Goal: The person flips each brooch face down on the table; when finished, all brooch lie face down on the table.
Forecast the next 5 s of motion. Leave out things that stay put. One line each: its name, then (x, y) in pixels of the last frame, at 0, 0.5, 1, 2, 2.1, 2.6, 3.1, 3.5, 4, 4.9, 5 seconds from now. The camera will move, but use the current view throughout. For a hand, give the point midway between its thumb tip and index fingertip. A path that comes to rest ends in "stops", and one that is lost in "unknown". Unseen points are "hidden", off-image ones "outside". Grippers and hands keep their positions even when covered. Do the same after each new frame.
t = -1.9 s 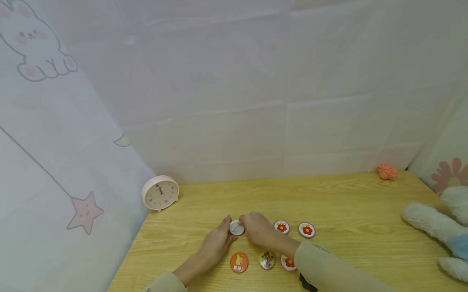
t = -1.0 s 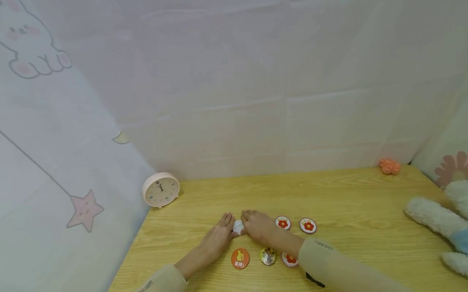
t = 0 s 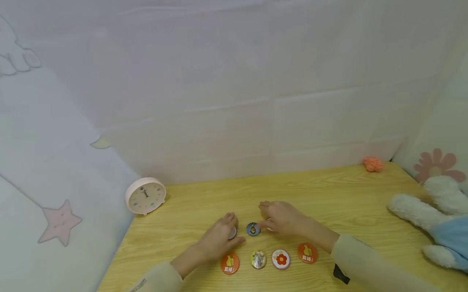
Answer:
left hand: (236, 231) (248, 228) (248, 228) (245, 229) (245, 229) (246, 229) (245, 228) (245, 227) stops
right hand: (252, 217) (259, 226) (257, 228) (251, 229) (251, 230) (250, 230) (250, 225) (253, 224) (253, 224) (250, 222) (250, 222)

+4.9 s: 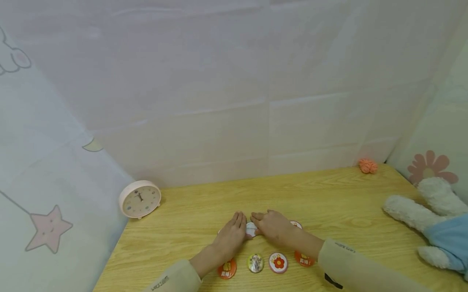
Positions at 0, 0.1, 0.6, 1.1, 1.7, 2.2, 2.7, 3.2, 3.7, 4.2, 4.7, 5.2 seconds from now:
left hand: (240, 226) (240, 227) (241, 227) (249, 224) (267, 227) (268, 228) (263, 230) (262, 232) (262, 234) (262, 233) (261, 231) (261, 229)
right hand: (247, 225) (246, 225) (245, 227) (257, 226) (270, 229) (267, 227) (267, 227) (266, 229) (267, 231) (265, 228) (267, 224) (267, 220)

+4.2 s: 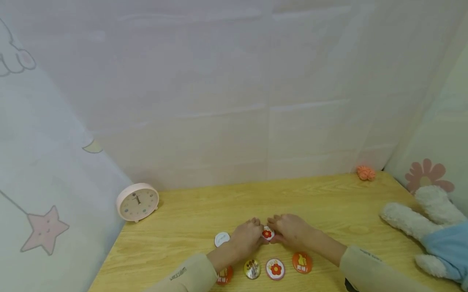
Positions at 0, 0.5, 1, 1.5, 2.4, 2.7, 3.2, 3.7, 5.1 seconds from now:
left hand: (258, 238) (257, 236) (258, 233) (259, 233) (259, 230) (260, 231) (260, 231) (260, 231) (282, 235)
right hand: (262, 233) (264, 228) (264, 225) (263, 226) (264, 230) (264, 230) (263, 231) (262, 231) (286, 232)

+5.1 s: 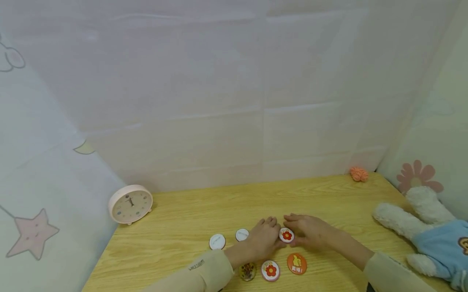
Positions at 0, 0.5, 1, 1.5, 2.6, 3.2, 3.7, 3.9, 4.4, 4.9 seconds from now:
left hand: (278, 236) (279, 237) (279, 236) (279, 236) (278, 233) (278, 231) (278, 230) (278, 231) (277, 232) (264, 231)

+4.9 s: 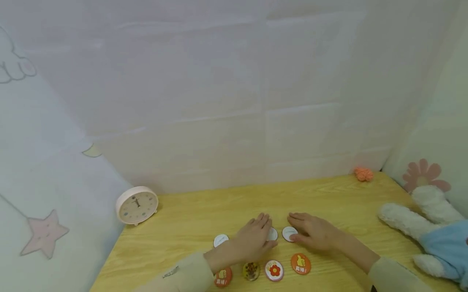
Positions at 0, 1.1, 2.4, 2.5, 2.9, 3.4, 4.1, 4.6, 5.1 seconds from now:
left hand: (268, 231) (211, 274) (216, 277) (216, 277) (216, 277) (216, 274) stops
right hand: (282, 228) (225, 274) (219, 279) (219, 279) (220, 281) (220, 279) (222, 272) (221, 272) (219, 270)

